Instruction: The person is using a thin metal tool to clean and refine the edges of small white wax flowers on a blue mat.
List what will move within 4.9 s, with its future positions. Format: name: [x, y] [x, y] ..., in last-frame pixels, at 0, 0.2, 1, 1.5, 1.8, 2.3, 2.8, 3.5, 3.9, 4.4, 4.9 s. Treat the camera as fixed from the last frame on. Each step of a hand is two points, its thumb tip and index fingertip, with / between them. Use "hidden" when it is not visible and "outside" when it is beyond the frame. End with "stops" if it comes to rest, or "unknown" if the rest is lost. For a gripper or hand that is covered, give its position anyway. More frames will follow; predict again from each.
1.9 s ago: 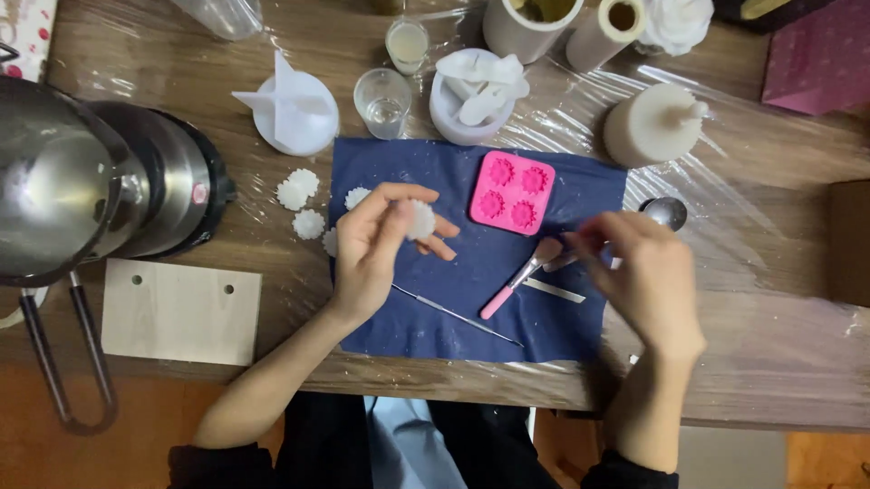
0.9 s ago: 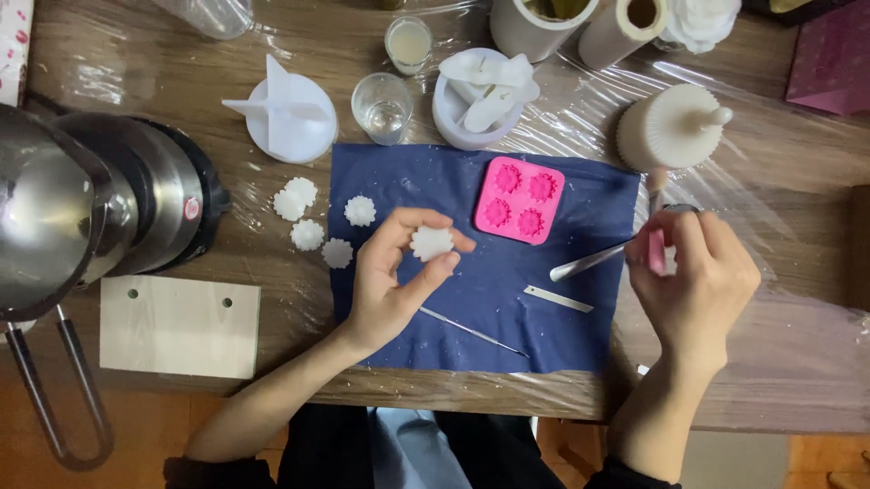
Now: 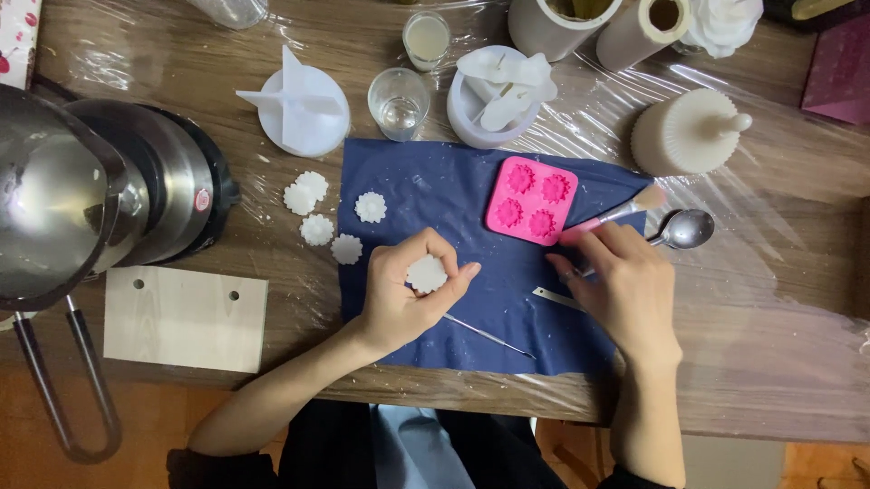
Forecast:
white wax flower: [427, 274] [428, 274] [447, 269] [453, 268] [456, 269] [462, 273] [464, 271] hidden hidden [493, 259] [498, 291]
left hand: [474, 267]/[452, 281] [475, 265]/[452, 280] [484, 267]/[472, 274] [488, 267]/[479, 270] [488, 268]/[482, 270] [490, 272]/[488, 273] [489, 274]/[489, 265] [490, 254]/[472, 274] [467, 247]/[479, 231] [480, 265]/[499, 225] [491, 295]/[523, 286]
right hand: [559, 260]/[572, 253] [552, 249]/[557, 254] [570, 237]/[589, 231] [546, 236]/[559, 244] [554, 257]/[551, 252] [549, 245]/[556, 247] [561, 251]/[563, 252] outside/[9, 196] [474, 273]/[472, 271] [480, 269]/[498, 238] [473, 316]/[502, 264]

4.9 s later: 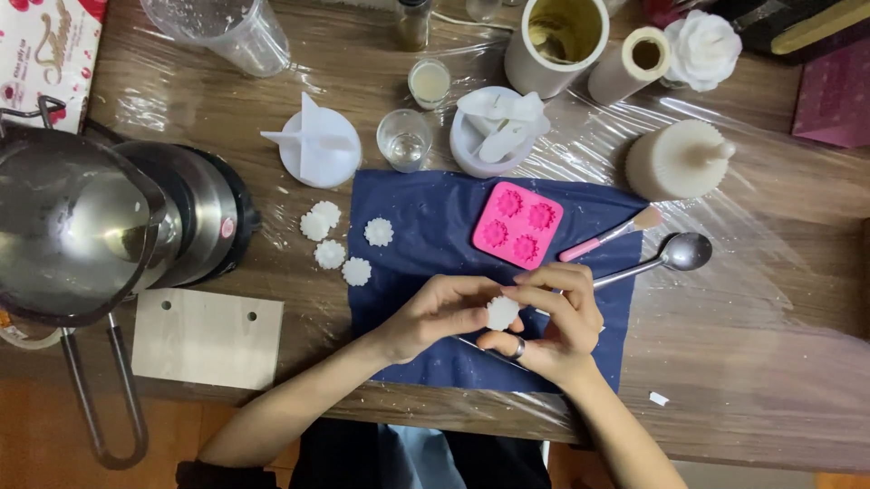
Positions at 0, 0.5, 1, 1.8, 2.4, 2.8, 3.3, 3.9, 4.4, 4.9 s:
white wax flower: [502, 312] [496, 324] [500, 331] [494, 338] [508, 309] [491, 316] [491, 309] [479, 269] [431, 261] [446, 250]
flat metal blade: [580, 326] [580, 326] [580, 326] [580, 326] [580, 326] [580, 326] [580, 326] [580, 326] [580, 326] [557, 316]
left hand: [494, 317]/[525, 308] [491, 320]/[513, 326] [495, 316]/[532, 326] [489, 351]/[516, 320] [500, 321]/[498, 320] [495, 312]/[484, 321] [491, 304]/[480, 318] [479, 273]/[499, 254] [405, 235]/[460, 258] [434, 242]/[461, 233]
right hand: [478, 336]/[505, 288] [474, 342]/[488, 296] [480, 347]/[492, 299] [474, 364]/[483, 309] [511, 316]/[510, 306] [509, 330]/[490, 334] [507, 318]/[495, 336] [484, 307]/[481, 301] [449, 357]/[462, 340] [546, 322]/[553, 310]

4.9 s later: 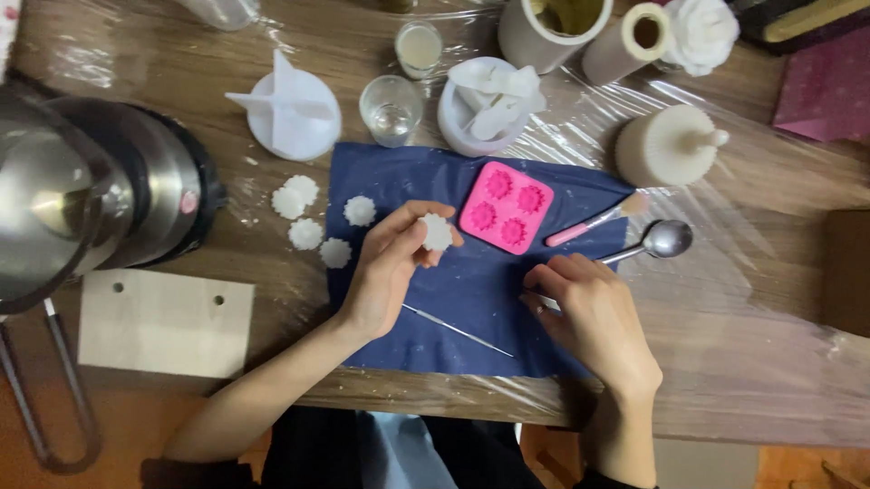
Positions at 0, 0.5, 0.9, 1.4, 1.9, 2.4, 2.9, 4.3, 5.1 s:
white wax flower: [435, 232] [437, 250] [438, 252] [438, 252] [441, 254] [455, 264] [475, 292] hidden [529, 273]
flat metal blade: [549, 303] [546, 303] [548, 301] [551, 299] [552, 299] [548, 288] [554, 309] [523, 267] [618, 323]
left hand: [423, 224]/[451, 215] [419, 230]/[465, 232] [420, 231]/[465, 234] [422, 231]/[466, 233] [425, 232]/[468, 236] [439, 250]/[482, 245] [460, 307]/[492, 270] [519, 351]/[518, 294] [460, 253]/[598, 267]
right hand: [531, 307]/[539, 295] [542, 309]/[543, 293] [541, 307]/[539, 296] [540, 307]/[540, 293] [541, 309]/[542, 299] [531, 293]/[521, 267] [608, 314]/[618, 324] [533, 263]/[535, 255] [778, 317]/[756, 272]

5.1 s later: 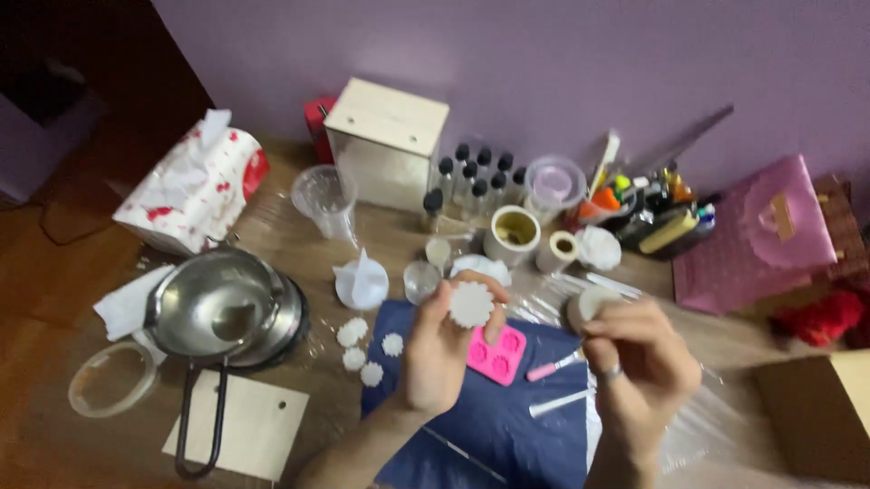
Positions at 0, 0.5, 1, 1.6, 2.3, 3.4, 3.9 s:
white wax flower: [470, 303] [504, 323] [486, 333] [490, 337] [481, 337] [483, 343] [487, 351]
flat metal blade: [530, 357] [555, 345] [519, 367] [509, 362] [502, 362] [501, 366] [500, 373]
left hand: [445, 290]/[498, 306] [480, 313]/[525, 295] [464, 306]/[516, 331] [468, 318]/[513, 335] [465, 315]/[504, 330] [465, 321]/[501, 332] [475, 336]/[506, 342]
right hand: [593, 343]/[592, 333] [554, 354]/[555, 338] [522, 374]/[524, 375] [513, 368]/[511, 375] [503, 371]/[506, 371] [503, 374]/[505, 369] [502, 381]/[505, 375]

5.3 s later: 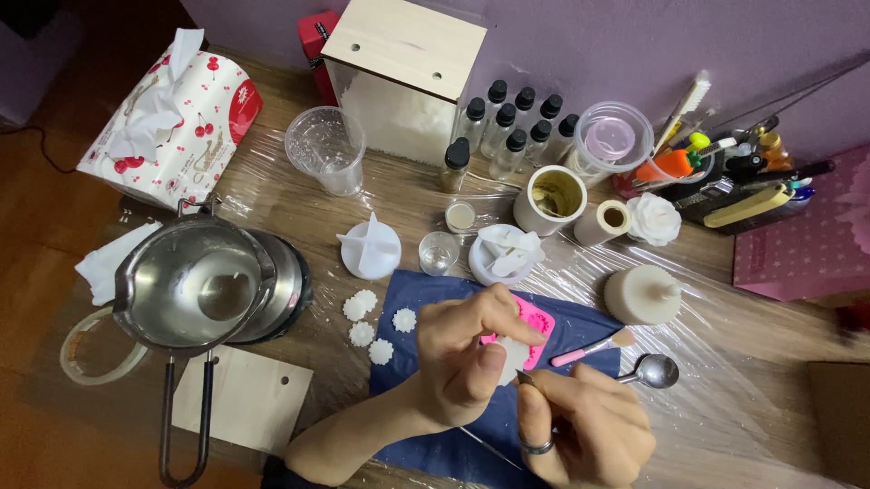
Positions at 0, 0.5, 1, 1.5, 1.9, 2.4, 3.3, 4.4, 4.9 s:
white wax flower: [511, 359] [519, 357] [498, 348] [502, 354] [506, 355] [517, 356] [509, 348] [513, 345] [505, 342]
flat metal blade: [525, 378] [525, 375] [526, 378] [527, 374] [526, 372] [528, 369] [529, 367] [528, 363] [539, 365]
left hand: [498, 347]/[532, 344] [510, 342]/[543, 347] [473, 316]/[524, 345] [479, 324]/[532, 348] [489, 323]/[532, 350] [511, 333]/[539, 355] [499, 315]/[533, 344] [509, 311]/[539, 345] [506, 292]/[539, 347]
right hand: [527, 388]/[529, 386] [528, 389]/[526, 381] [534, 390]/[524, 384] [531, 387]/[532, 382] [529, 385]/[532, 383] [531, 383]/[528, 381] [531, 378]/[531, 373] [537, 370]/[521, 385] [548, 371]/[539, 376]

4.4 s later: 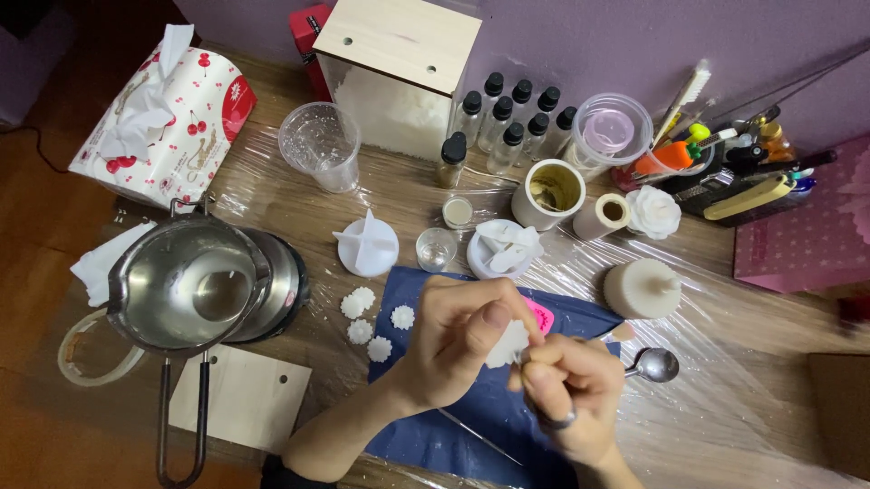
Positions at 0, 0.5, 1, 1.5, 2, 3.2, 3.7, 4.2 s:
white wax flower: [507, 342] [498, 339] [504, 343] [524, 332] [499, 340] [512, 348] [500, 346] [507, 348]
flat metal blade: [523, 360] [534, 362] [533, 362] [541, 357] [525, 365] [506, 373] [517, 366] [519, 362]
left hand: [501, 308]/[534, 342] [498, 289]/[533, 343] [497, 296]/[541, 325] [512, 322]/[558, 318] [471, 321]/[527, 332] [490, 336]/[530, 328] [479, 329]/[521, 328] [486, 330]/[526, 330]
right hand: [533, 367]/[517, 381] [543, 368]/[535, 372] [542, 367]/[532, 371] [550, 365]/[545, 371] [533, 377]/[529, 381] [520, 373]/[514, 402] [524, 380]/[520, 381] [520, 372]/[520, 373]

